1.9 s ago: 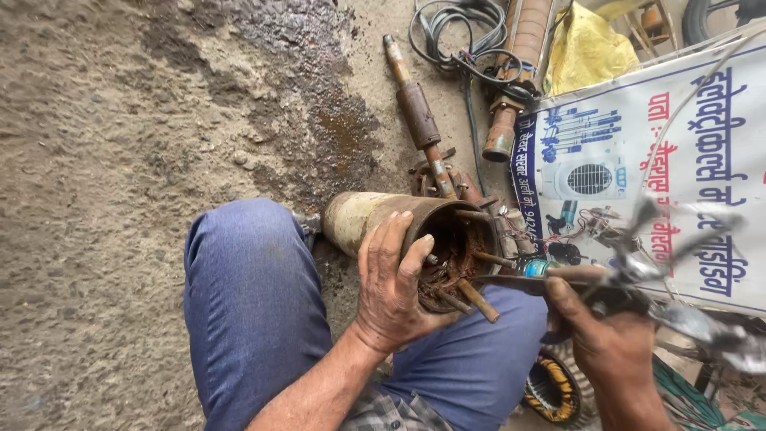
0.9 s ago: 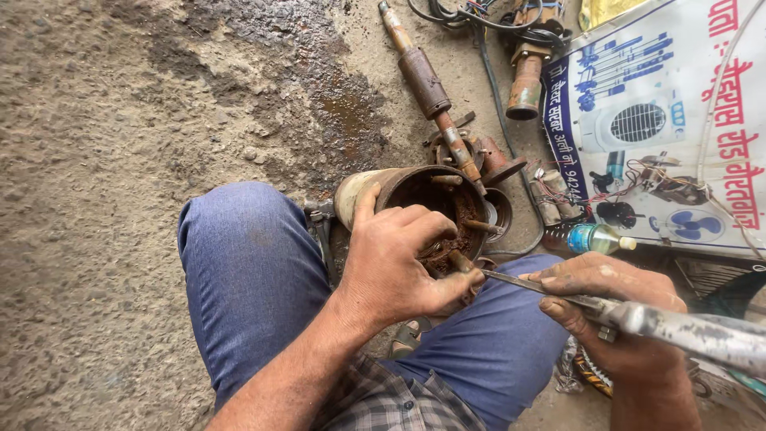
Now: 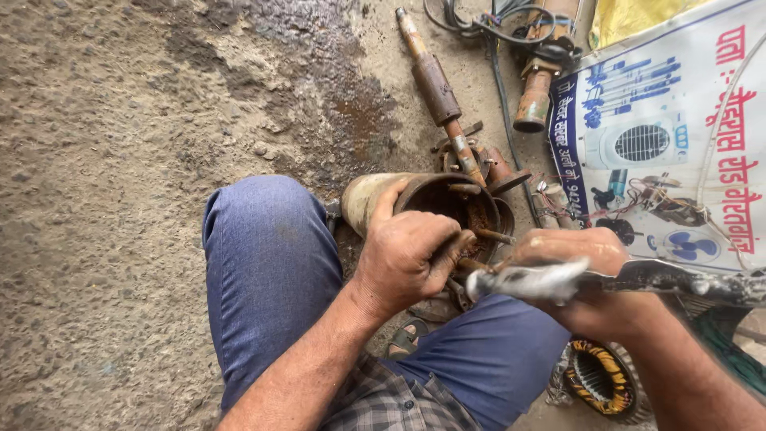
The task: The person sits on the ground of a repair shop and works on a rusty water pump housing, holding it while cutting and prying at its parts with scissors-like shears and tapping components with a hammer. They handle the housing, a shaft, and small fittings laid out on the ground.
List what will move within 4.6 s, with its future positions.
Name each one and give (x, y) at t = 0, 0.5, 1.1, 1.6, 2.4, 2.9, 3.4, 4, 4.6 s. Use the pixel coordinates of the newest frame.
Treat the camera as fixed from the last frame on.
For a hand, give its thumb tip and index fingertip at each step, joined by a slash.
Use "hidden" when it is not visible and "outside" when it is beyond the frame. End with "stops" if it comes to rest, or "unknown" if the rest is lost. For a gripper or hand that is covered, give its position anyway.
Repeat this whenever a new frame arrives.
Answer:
large steel scissors: (574, 281) (597, 284) (590, 284) (590, 277) (579, 314) (574, 321) (548, 328) (546, 325) (537, 329)
left hand: (471, 237)/(456, 237) (487, 285)/(456, 227) (478, 262)/(451, 226) (477, 256)/(452, 222) (474, 259)/(450, 222) (475, 260)/(450, 218) (471, 261)/(446, 220) (465, 262)/(439, 219) (461, 266)/(437, 219)
right hand: (510, 290)/(509, 274) (528, 293)/(523, 282) (527, 303)/(518, 270) (541, 295)/(534, 275) (522, 314)/(518, 299) (523, 327)/(517, 303) (509, 325)/(506, 311) (497, 326)/(499, 308) (490, 323)/(491, 306)

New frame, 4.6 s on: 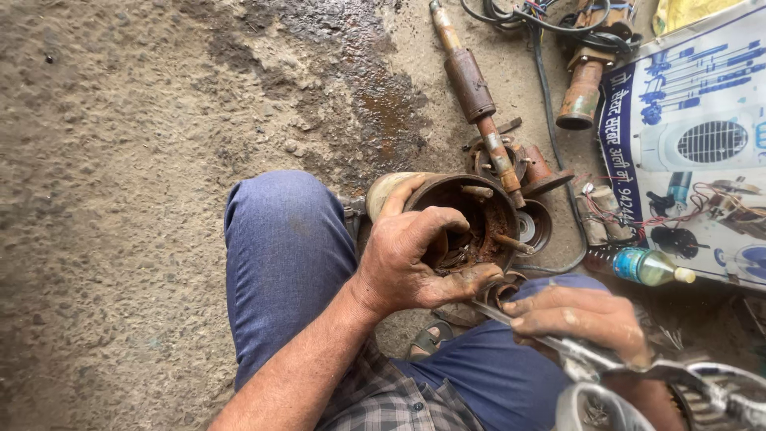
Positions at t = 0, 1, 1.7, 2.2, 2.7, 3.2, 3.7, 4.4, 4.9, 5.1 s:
rusty cylindrical pump housing: (445, 221) (437, 220) (437, 222) (452, 224) (456, 225) (458, 224) (459, 224) (460, 228) stops
large steel scissors: (574, 353) (647, 332) (641, 344) (549, 391) (510, 386) (488, 387) (522, 385) (487, 375) (468, 381) (459, 365)
left hand: (490, 279)/(464, 227) (502, 286)/(467, 226) (493, 288)/(467, 220) (410, 225)/(439, 202) (399, 225)/(430, 202) (409, 227)/(432, 208) (407, 230)/(432, 208) (385, 227)/(408, 179) (370, 212)/(391, 171) (364, 207)/(390, 170)
right hand: (521, 341)/(523, 323) (593, 344)/(568, 310) (568, 336)/(562, 319) (500, 354)/(513, 342) (492, 379)/(488, 342) (501, 406)/(494, 368) (489, 372)/(494, 338) (448, 341)/(468, 323) (434, 351)/(455, 335) (426, 337)/(450, 322)

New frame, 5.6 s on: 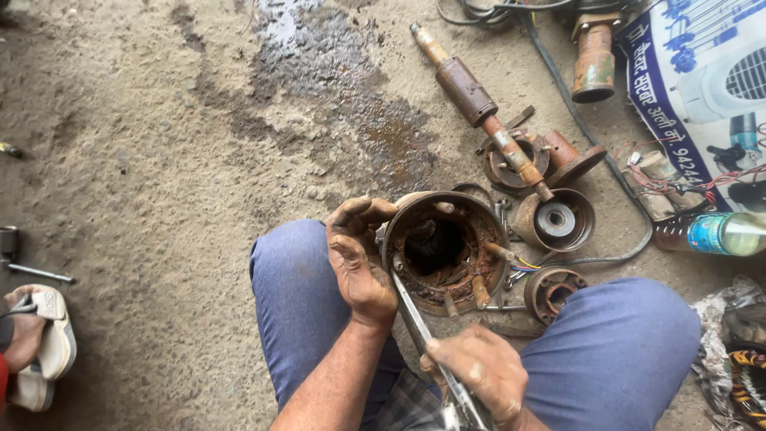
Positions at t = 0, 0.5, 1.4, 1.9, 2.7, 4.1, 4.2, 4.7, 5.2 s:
large steel scissors: (455, 387) (457, 386) (469, 391) (442, 401) (653, 346) (554, 286) (552, 300) (552, 304) (517, 294)
left hand: (338, 243)/(364, 202) (337, 241)/(364, 202) (336, 237)/(358, 195) (338, 238)/(360, 198) (352, 237)/(373, 194) (367, 219)/(380, 193) (366, 219)/(382, 194) stops
right hand: (430, 360)/(441, 344) (436, 365)/(435, 344) (434, 370)/(437, 333) (439, 382)/(432, 350) (569, 307)/(573, 286) (499, 275)/(481, 254) (492, 275)/(477, 255) (496, 276)/(480, 254) (468, 281)/(453, 258)

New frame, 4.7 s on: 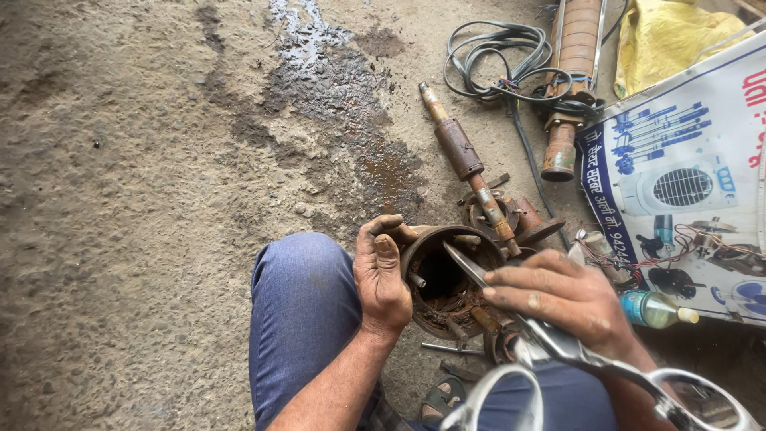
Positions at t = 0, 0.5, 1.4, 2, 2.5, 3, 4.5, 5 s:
rusty cylindrical pump housing: (448, 277) (447, 277) (450, 277) (449, 275) (446, 277) (439, 271) (409, 206) (474, 275)
large steel scissors: (548, 339) (520, 327) (539, 327) (544, 288) (537, 314) (537, 288) (624, 360) (684, 430)
left hand: (386, 240)/(401, 222) (383, 238)/(400, 222) (388, 238)/(402, 221) (391, 237)/(404, 220) (393, 239)/(404, 223) (485, 310)/(425, 239) (385, 216)/(405, 130) (491, 270)/(549, 216)
right hand: (499, 310)/(490, 288) (475, 312)/(467, 288) (487, 304)/(481, 281) (491, 280)/(480, 261) (487, 294)/(480, 275) (497, 278)/(494, 255) (579, 320)/(585, 314) (636, 384)/(644, 375)

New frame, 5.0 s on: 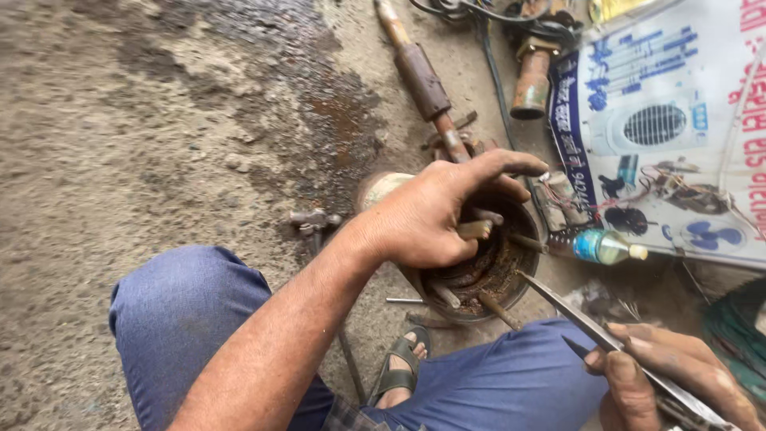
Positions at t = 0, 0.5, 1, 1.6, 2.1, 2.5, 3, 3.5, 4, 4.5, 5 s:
rusty cylindrical pump housing: (449, 239) (492, 231) (468, 235) (455, 248) (453, 248) (453, 249) (452, 246) (449, 237) (454, 242) (455, 247) (455, 240)
large steel scissors: (670, 399) outside (721, 420) (667, 414) (648, 410) (659, 406) (668, 404) (694, 405) (636, 400) (666, 391) (682, 388)
left hand: (467, 232)/(541, 167) (463, 218)/(520, 148) (483, 246)/(531, 176) (504, 274)/(545, 196) (502, 278)/(553, 206) (506, 287)/(553, 212) (504, 286)/(555, 206) (512, 261)/(557, 179) (503, 271)/(553, 192) (502, 281)/(558, 207) (499, 271)/(554, 198)
right hand: (621, 351)/(631, 341) (645, 374)/(656, 367) (627, 358)/(637, 348) (595, 362)/(614, 354) (603, 404)/(598, 358) (644, 389)/(605, 367) (671, 401)/(616, 375) (730, 398)/(662, 362) (623, 395)/(599, 367) (669, 385)/(613, 360) (703, 359)/(625, 334)

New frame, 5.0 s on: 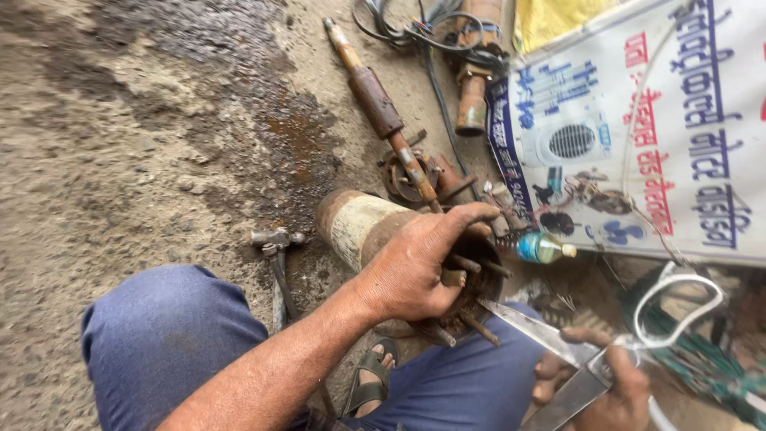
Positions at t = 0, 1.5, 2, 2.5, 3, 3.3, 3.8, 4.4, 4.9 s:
rusty cylindrical pump housing: (413, 251) (414, 259) (416, 259) (423, 245) (434, 251) (438, 242) (430, 258) (429, 258) (441, 270)
large steel scissors: (604, 363) (606, 359) (633, 390) (505, 379) (437, 353) (454, 327) (410, 344) (462, 326) (477, 344)
left hand: (453, 276)/(494, 210) (453, 277)/(493, 205) (454, 271)/(495, 203) (444, 233)/(476, 174) (431, 241)/(461, 200) (432, 246)/(457, 221) (419, 275)/(412, 259) (414, 275)/(416, 254) (441, 293)/(458, 262)
right hand: (617, 336)/(559, 323) (623, 348)/(564, 334) (652, 402)/(597, 355) (473, 391)/(499, 348) (419, 358)/(443, 315) (461, 328)/(468, 283) (442, 347)/(425, 321) (482, 381)/(476, 331) (492, 390)/(492, 341)

